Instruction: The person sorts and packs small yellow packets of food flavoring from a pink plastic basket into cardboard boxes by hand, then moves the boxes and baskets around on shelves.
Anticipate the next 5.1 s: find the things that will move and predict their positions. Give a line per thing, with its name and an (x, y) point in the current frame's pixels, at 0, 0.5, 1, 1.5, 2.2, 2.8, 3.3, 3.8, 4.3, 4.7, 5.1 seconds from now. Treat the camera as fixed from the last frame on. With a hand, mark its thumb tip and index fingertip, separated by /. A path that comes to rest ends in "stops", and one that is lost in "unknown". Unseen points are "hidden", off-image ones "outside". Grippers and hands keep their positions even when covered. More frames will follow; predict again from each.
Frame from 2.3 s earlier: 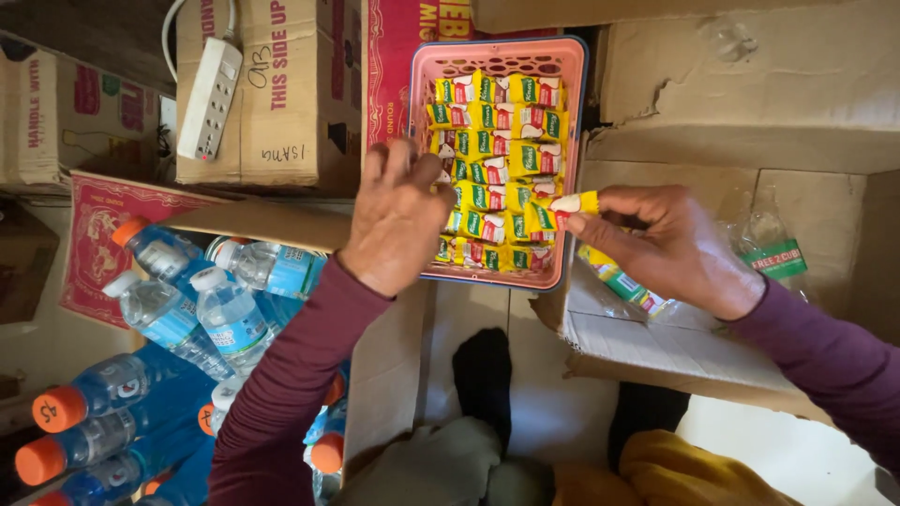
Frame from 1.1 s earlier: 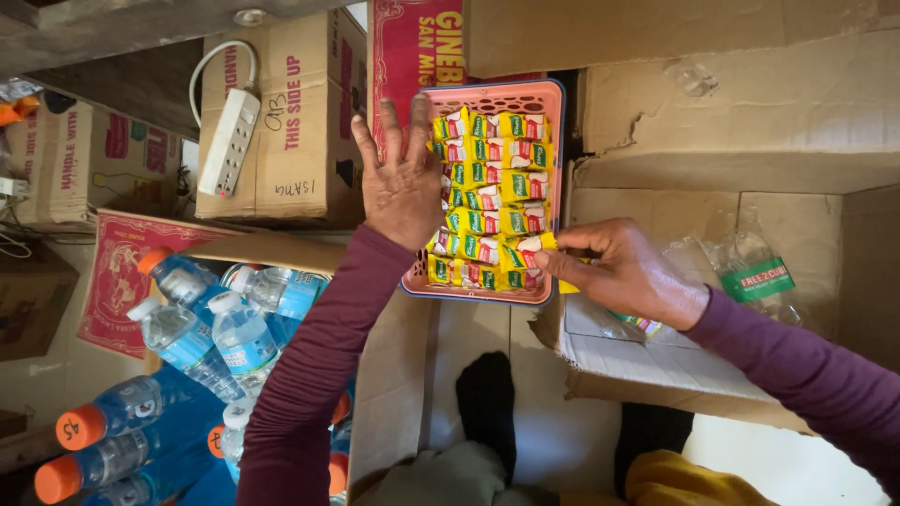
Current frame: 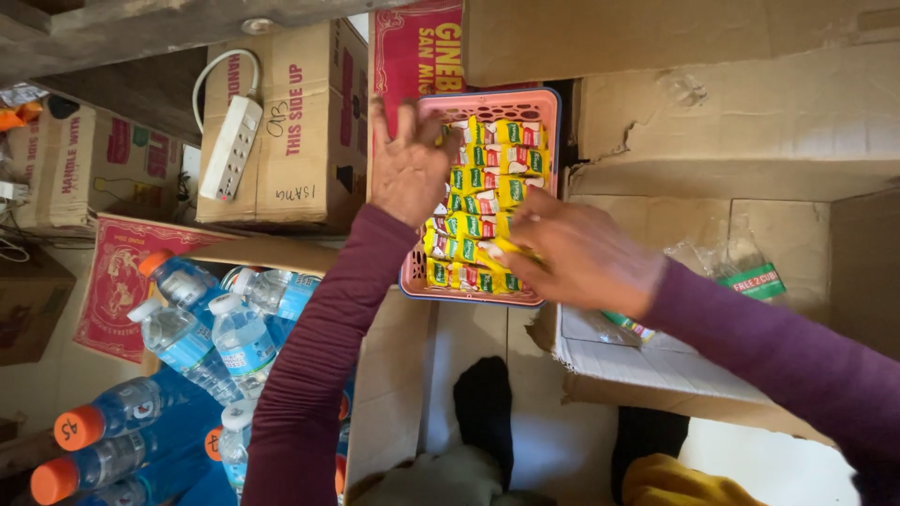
strip of yellow seasoning packets: (509, 242) (563, 163) (565, 157) (548, 172) (521, 196) (584, 209) (601, 213) (604, 214) (604, 218) (599, 213) (554, 218)
yellow seasoning packet: (503, 250) (492, 220) (480, 191) (470, 163) (463, 159) hidden hidden hidden hidden hidden hidden
yellow seasoning packet: hidden hidden hidden hidden hidden hidden hidden hidden hidden (581, 200) (544, 207)
left hand: (439, 154)/(454, 130) (429, 188)/(428, 146) (435, 190)/(431, 148) (426, 176)/(433, 151) (460, 182)/(459, 137) (433, 207)/(425, 198) (438, 232)/(423, 211) (427, 197)/(437, 161) (430, 190)/(442, 160) (442, 186)/(445, 157) (540, 216)/(538, 176)
right hand: (507, 261)/(527, 255) (479, 201)/(489, 179) (478, 201)/(492, 186) (473, 178)/(483, 166) (481, 161)/(491, 179) (539, 174)/(533, 174) (551, 177)/(544, 180) (555, 179)/(545, 183) (555, 184)/(545, 189) (581, 126)/(538, 163) (575, 139)/(517, 135)

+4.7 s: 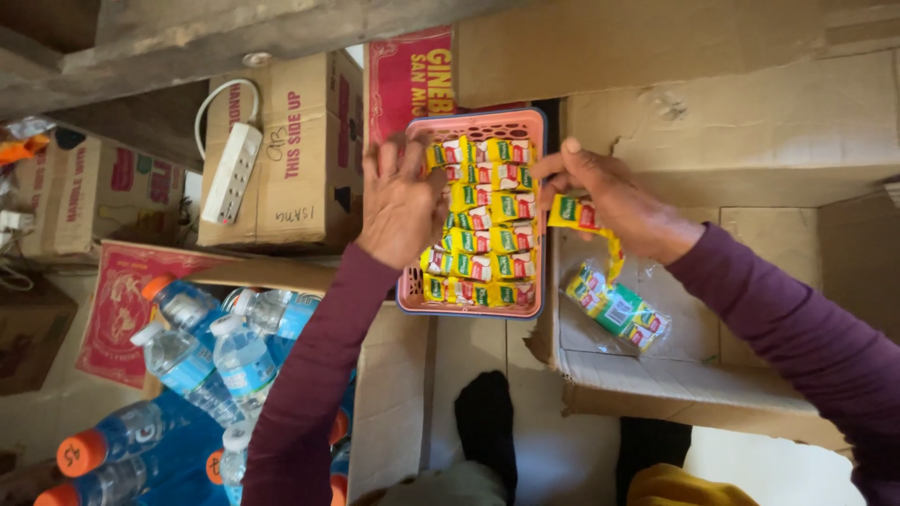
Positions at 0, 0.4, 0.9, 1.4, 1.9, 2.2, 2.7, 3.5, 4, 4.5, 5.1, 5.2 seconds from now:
strip of yellow seasoning packets: (593, 225) (552, 230) (525, 233) (530, 247) (530, 232) (533, 246) (628, 210) (586, 231) (583, 234) stops
yellow seasoning packet: (577, 214) (542, 221) (494, 228) (497, 250) (492, 235) (490, 248) (429, 208) (437, 200) (433, 197) hidden hidden hidden
yellow seasoning packet: hidden hidden hidden hidden hidden hidden (616, 182) (572, 216) (568, 218) stops
left hand: (443, 204)/(446, 177) (538, 229)/(535, 192) (498, 236)/(506, 206) (508, 256)/(509, 248) (501, 231)/(504, 226) (511, 264)/(511, 250) (443, 220)/(452, 211) (433, 222)/(435, 212) (424, 246)/(430, 228) (425, 240)/(435, 210) (423, 230)/(438, 222) (424, 229)/(437, 222)
right hand: (573, 145)/(534, 180) (568, 155)/(514, 154) (530, 246)/(526, 247) (532, 265)/(532, 252) (525, 238)/(527, 237) (523, 267)/(538, 256) (596, 195)/(591, 201) (554, 232)/(558, 242) (552, 234)/(560, 245) (549, 236)/(553, 246) stops

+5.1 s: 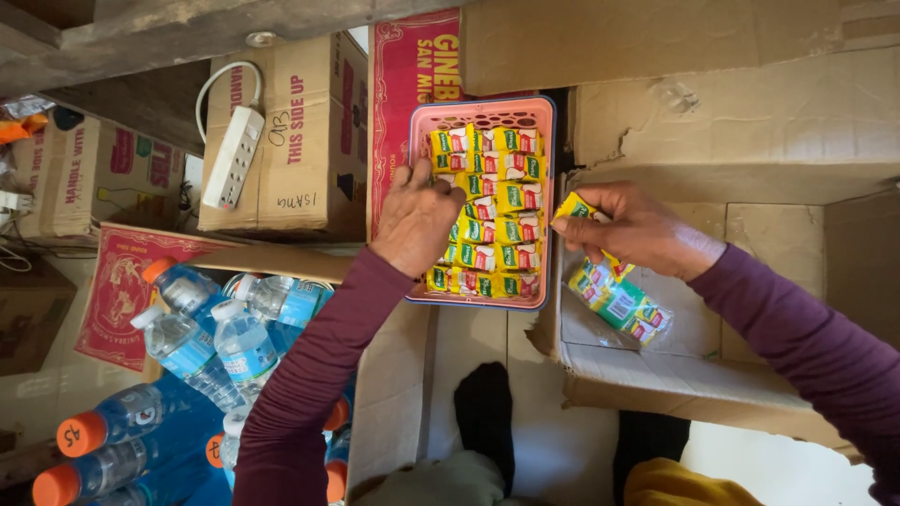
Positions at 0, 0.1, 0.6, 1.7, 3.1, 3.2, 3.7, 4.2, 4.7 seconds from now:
strip of yellow seasoning packets: (591, 228) (591, 228) (585, 227) (541, 243) (589, 217) (586, 217) (584, 207) (526, 241) (445, 228)
yellow seasoning packet: (578, 212) (578, 212) (573, 213) (507, 243) hidden hidden hidden hidden hidden
left hand: (431, 217)/(447, 209) (433, 216)/(446, 209) (449, 215)/(452, 210) (531, 263)/(530, 242) (437, 237)/(456, 229) (440, 232)/(457, 224) (431, 227)/(440, 222) (489, 266)/(500, 227) (435, 253)/(453, 201)
right hand: (559, 228)/(562, 238) (559, 229)/(559, 237) (559, 239)/(549, 226) (541, 261)/(537, 274) (574, 225)/(567, 230) (572, 226)/(566, 232) (587, 236)/(568, 214) (534, 255)/(522, 225) (517, 257)/(513, 222)

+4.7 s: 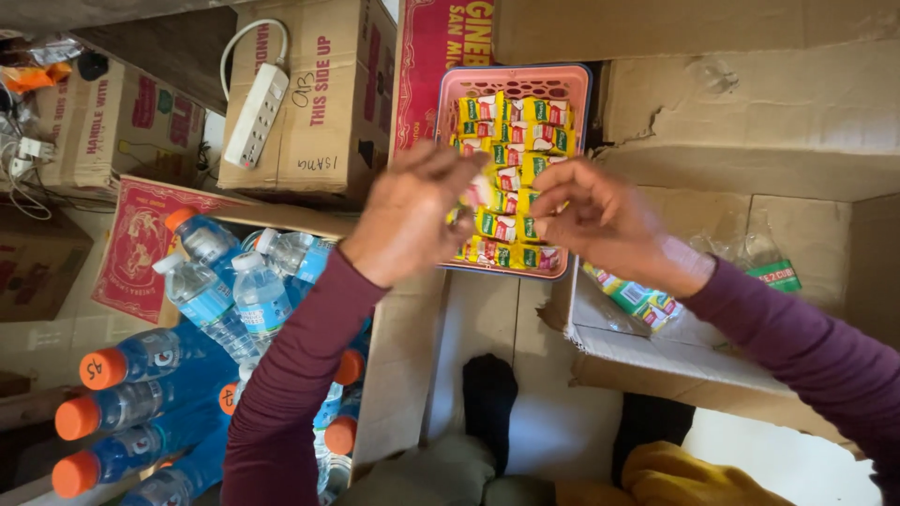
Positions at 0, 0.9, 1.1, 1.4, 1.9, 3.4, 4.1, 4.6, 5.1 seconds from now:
clear bag of yellow seasoning packets with green band: (633, 297) (623, 280) (624, 283) (637, 275) (722, 291) outside outside outside outside
left hand: (459, 219)/(483, 166) (464, 214)/(477, 198) (468, 215)/(478, 203) (482, 207)/(491, 186) (614, 242)/(618, 198) (636, 453)/(646, 428) (596, 380)/(566, 374) (606, 478)/(601, 423) (625, 426)/(583, 400)
right hand: (542, 229)/(540, 193) (606, 284)/(623, 254) (607, 290)/(624, 252) (613, 281)/(626, 250) (706, 260)/(687, 249) (641, 405)/(624, 343) (784, 351)/(744, 349) (658, 398)/(650, 380) (637, 412)/(634, 395)

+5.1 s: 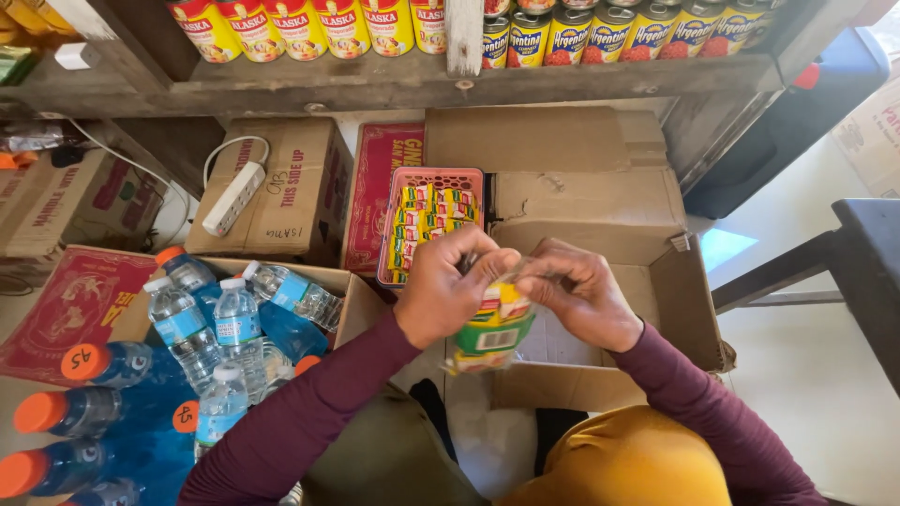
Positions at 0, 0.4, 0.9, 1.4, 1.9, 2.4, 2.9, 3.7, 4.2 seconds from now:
clear bag of yellow seasoning packets with green band: (492, 326) (507, 290) (519, 289) (537, 302) (519, 288) (512, 300) (504, 328) (543, 333) (544, 331)
left hand: (511, 258)/(494, 264) (516, 274)/(512, 261) (519, 270)/(511, 273) (500, 270)/(501, 237) (489, 255)/(499, 230) (504, 270)/(518, 253) (505, 271)/(501, 268) (538, 330)/(537, 305) (536, 352)/(530, 322)
right hand: (523, 289)/(520, 286) (554, 242)/(561, 229) (521, 319)/(503, 257) (558, 292)/(494, 281) (542, 261)/(518, 251) (546, 259)/(533, 257) (561, 283)/(530, 272) (553, 313)/(558, 312) (551, 341)/(557, 329)

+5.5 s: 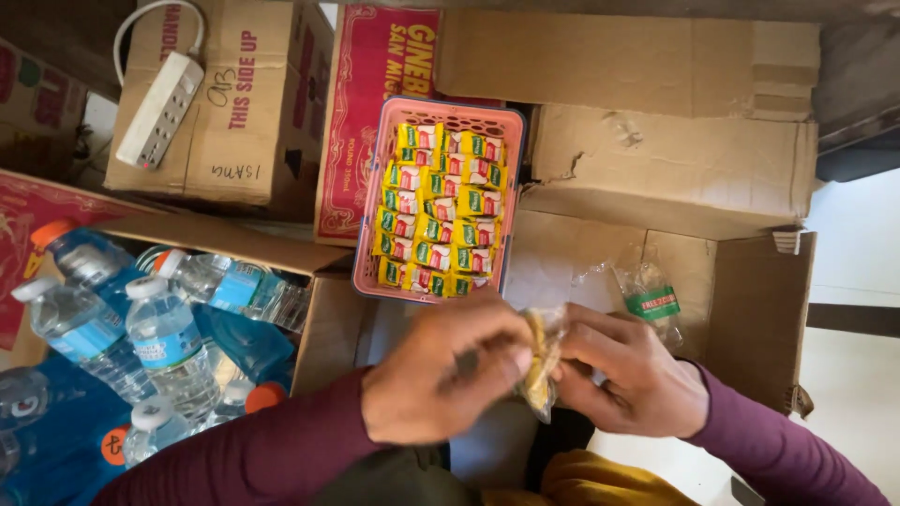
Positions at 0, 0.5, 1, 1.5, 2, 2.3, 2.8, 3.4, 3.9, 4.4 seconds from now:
clear bag of yellow seasoning packets with green band: (540, 358) (520, 327) (556, 287) (616, 281) (609, 328) (597, 320) (643, 397) (612, 305) (641, 330) (639, 332)
left hand: (525, 362)/(521, 355) (507, 309)/(502, 321) (543, 307)/(546, 299) (626, 307)/(599, 302) (607, 314)/(596, 338) (601, 322)/(592, 340) (638, 362)/(624, 391) (607, 336)/(595, 315) (633, 302)/(646, 304) (624, 292)/(611, 303)
right hand: (554, 373)/(553, 361) (536, 348)/(544, 341) (576, 302)/(569, 307) (625, 295)/(611, 305) (632, 311)/(623, 321) (612, 315)/(599, 326) (667, 389)/(673, 420) (664, 375)/(681, 391) (666, 332)/(682, 294) (654, 311)/(656, 302)

